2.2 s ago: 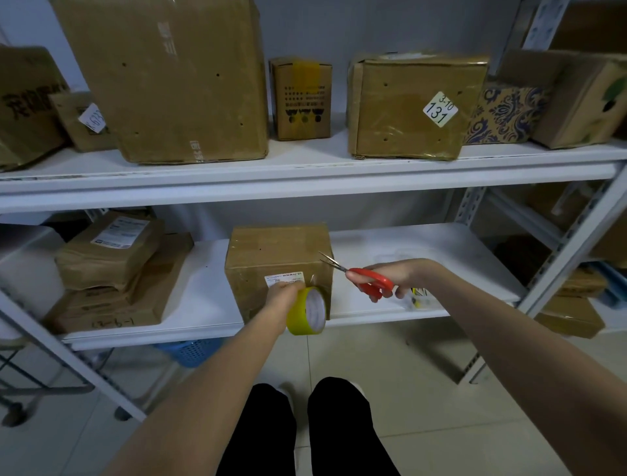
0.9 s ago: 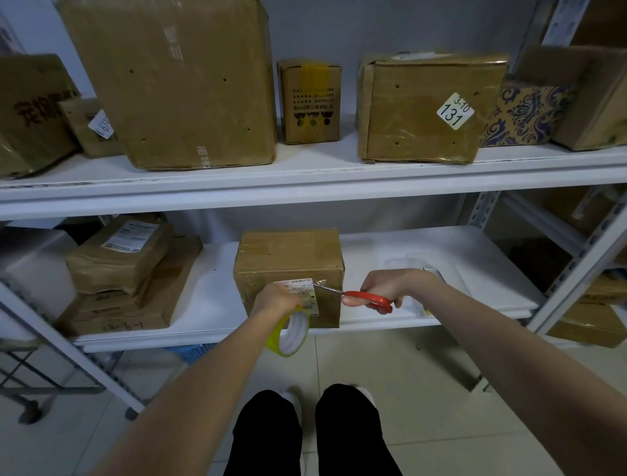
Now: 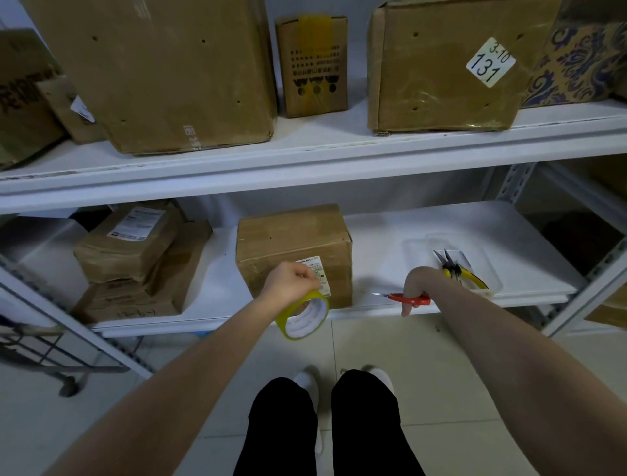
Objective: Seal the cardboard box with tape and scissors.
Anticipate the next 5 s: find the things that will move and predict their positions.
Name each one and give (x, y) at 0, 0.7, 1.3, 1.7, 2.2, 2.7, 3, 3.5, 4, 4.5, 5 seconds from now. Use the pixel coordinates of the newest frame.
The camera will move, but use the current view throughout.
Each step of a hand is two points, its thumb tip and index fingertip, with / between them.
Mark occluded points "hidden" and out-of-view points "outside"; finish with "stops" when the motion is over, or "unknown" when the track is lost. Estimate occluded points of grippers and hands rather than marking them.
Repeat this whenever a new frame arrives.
yellow tape roll: (303, 315) (302, 306) (274, 282) (258, 280) (244, 271) (239, 239) (220, 255) (231, 260) (206, 239) (194, 247) (229, 256)
red-handled scissors: (402, 297) (365, 292) stops
cardboard box with white label and red writing: (295, 251) (295, 251) (309, 261) (305, 261) stops
left hand: (318, 283)/(319, 287) (320, 276)/(321, 277) (285, 245)/(285, 248) (267, 242)/(269, 244) (249, 229)/(254, 237) (246, 213)/(221, 232) (238, 214)/(221, 226) (239, 223)/(241, 223) (258, 245)/(261, 253) (246, 232)/(245, 223) (226, 237)/(227, 229)
right hand: (406, 314)/(419, 305) (361, 228)/(354, 225) (337, 247)/(317, 228) (335, 251)/(320, 227) (254, 234)/(263, 245) (277, 206)/(283, 218) (291, 204)/(299, 210) (292, 219)/(301, 225) (295, 221)/(300, 213) (280, 242)/(290, 220) (260, 265)/(275, 227)

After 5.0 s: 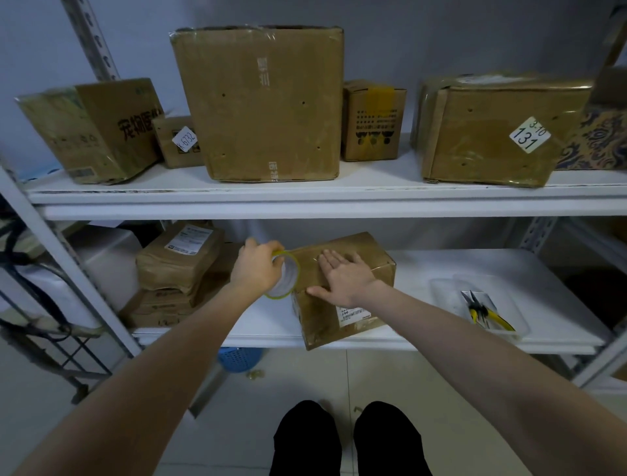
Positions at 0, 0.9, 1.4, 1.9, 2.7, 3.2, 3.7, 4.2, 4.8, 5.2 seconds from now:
yellow tape roll: (280, 275) (261, 313) (270, 319) (298, 324) (302, 320) (300, 320) (300, 322) (302, 324) (289, 322) (292, 322)
red-handled scissors: (401, 321) (401, 321) (401, 321) (399, 317) (396, 313) (408, 326) (391, 323) (359, 314) (377, 322) (409, 319)
cardboard box with white label and red writing: (343, 290) (327, 288) (329, 285) (337, 280) (329, 280) stops
left hand: (281, 257)/(281, 250) (275, 294)/(288, 288) (289, 283)/(284, 288) (314, 301)/(312, 300) (312, 292)/(315, 302) (306, 293)/(309, 299) (310, 296)/(308, 297) (310, 296)/(309, 295) (303, 290)/(301, 295) (317, 294)/(306, 298)
right hand: (308, 285)/(321, 253) (327, 286)/(316, 255) (296, 288)/(299, 275) (323, 285)/(316, 270) (398, 315)/(404, 319) (411, 342)/(418, 339) (376, 312)/(396, 341) (339, 301)/(361, 325) (351, 317)/(382, 334) (405, 326)/(419, 331)

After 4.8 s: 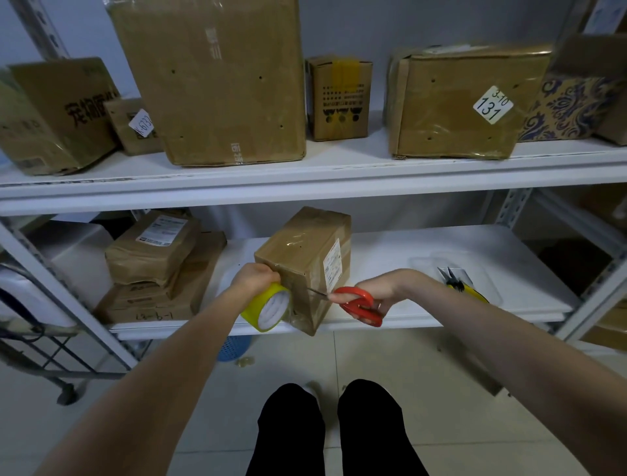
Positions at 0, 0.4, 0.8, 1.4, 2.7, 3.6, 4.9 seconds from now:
yellow tape roll: (266, 307) (269, 307) (269, 305) (261, 302) (286, 319) stops
red-handled scissors: (351, 302) (386, 298) (365, 286) (374, 285) (374, 285) (373, 284) (334, 286)
left hand: (279, 275)/(277, 280) (292, 278)/(282, 282) (292, 277)/(280, 281) (283, 278)/(272, 280) (289, 281)/(291, 295) (294, 287)/(297, 293) (295, 293)/(295, 294)
right hand: (325, 299)/(357, 313) (383, 305)/(396, 309) (360, 283)/(370, 276) (288, 271)/(282, 268) (300, 263)/(289, 256) (367, 289)/(386, 291) (308, 289)/(337, 295)

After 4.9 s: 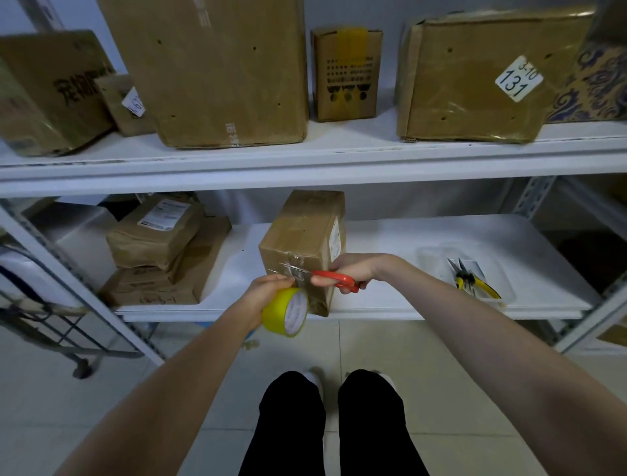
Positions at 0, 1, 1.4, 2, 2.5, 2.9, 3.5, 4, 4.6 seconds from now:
yellow tape roll: (285, 311) (281, 315) (272, 309) (266, 294) (254, 290) (248, 289) (282, 283) (317, 303) (273, 317)
red-handled scissors: (331, 280) (387, 283) (380, 272) stops
cardboard box with white label and red writing: (306, 247) (306, 247) (300, 245) (302, 245) (292, 248) (286, 246) (303, 240) (323, 238) (315, 280)
left hand: (295, 283)/(295, 284) (302, 287)/(298, 291) (293, 286)/(287, 291) (279, 269)/(276, 270) (272, 265)/(268, 262) (265, 264)/(262, 263) (290, 259)/(288, 259) (338, 282)/(336, 283) (293, 292)/(296, 290)
right hand: (307, 280)/(338, 286) (384, 289)/(388, 290) (293, 260)/(305, 238) (292, 253)/(303, 232) (320, 273)/(309, 264) (303, 240)/(309, 242) (320, 233)/(322, 245) (332, 228)/(367, 239) (346, 273)/(360, 277)

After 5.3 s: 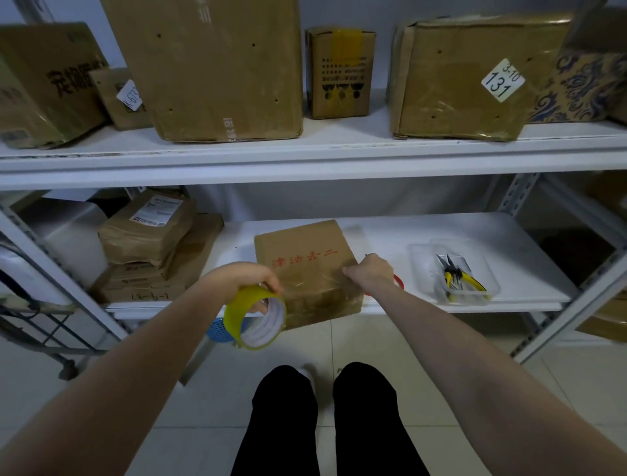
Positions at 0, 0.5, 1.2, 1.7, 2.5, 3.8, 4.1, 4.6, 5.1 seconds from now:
yellow tape roll: (256, 317) (281, 312) (301, 306) (290, 339) (292, 326) stops
cardboard box with white label and red writing: (308, 272) (293, 261) (291, 262) (291, 262) (291, 262) (291, 262) (291, 262) (291, 262) (290, 255)
left hand: (280, 292)/(279, 302) (297, 286)/(297, 286) (302, 281)/(298, 286) (297, 294)/(283, 305) (284, 289)/(286, 274) (299, 299)/(314, 287) (298, 300)/(312, 287) (287, 305)/(307, 279) (281, 279)/(286, 272)
right hand: (347, 266)/(357, 272) (306, 264)/(309, 277) (318, 265)/(319, 274) (327, 253)/(336, 266) (315, 267)/(315, 273) (324, 274)/(317, 263) (313, 290)/(306, 270) (313, 301)/(320, 270) (311, 276)/(315, 271)

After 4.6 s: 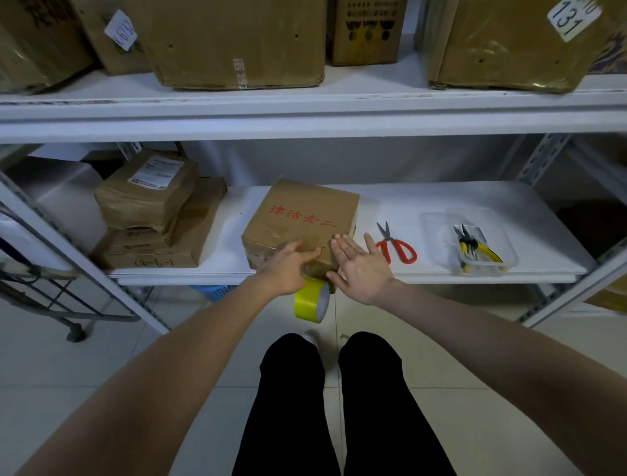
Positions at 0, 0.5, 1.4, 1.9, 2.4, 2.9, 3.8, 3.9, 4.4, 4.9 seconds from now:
yellow tape roll: (312, 299) (312, 299) (323, 290) (329, 288) (332, 287) (326, 299) (303, 298) (298, 296) (303, 291) (326, 275)
red-handled scissors: (393, 245) (393, 245) (393, 245) (393, 245) (390, 249) (407, 282) (356, 276) (358, 277) (386, 279) (414, 252)
cardboard box with white label and red writing: (302, 229) (302, 223) (304, 224) (306, 227) (306, 227) (306, 227) (306, 227) (306, 227) (322, 238) (331, 230)
left hand: (300, 275)/(320, 247) (293, 248)/(298, 240) (315, 274)/(313, 274) (319, 269)/(317, 272) (317, 273)/(317, 276) (318, 277)/(315, 278) (307, 278)/(306, 278) (301, 271)/(298, 272) (297, 257)/(299, 260) (314, 249)/(319, 255)
right hand: (327, 270)/(333, 238) (325, 245)/(328, 240) (319, 252)/(331, 232) (373, 235)/(376, 226) (385, 253)/(397, 256) (384, 277)/(401, 302) (336, 283)/(357, 290) (336, 282)/(359, 286) (379, 301)/(386, 293) (402, 259)/(414, 265)

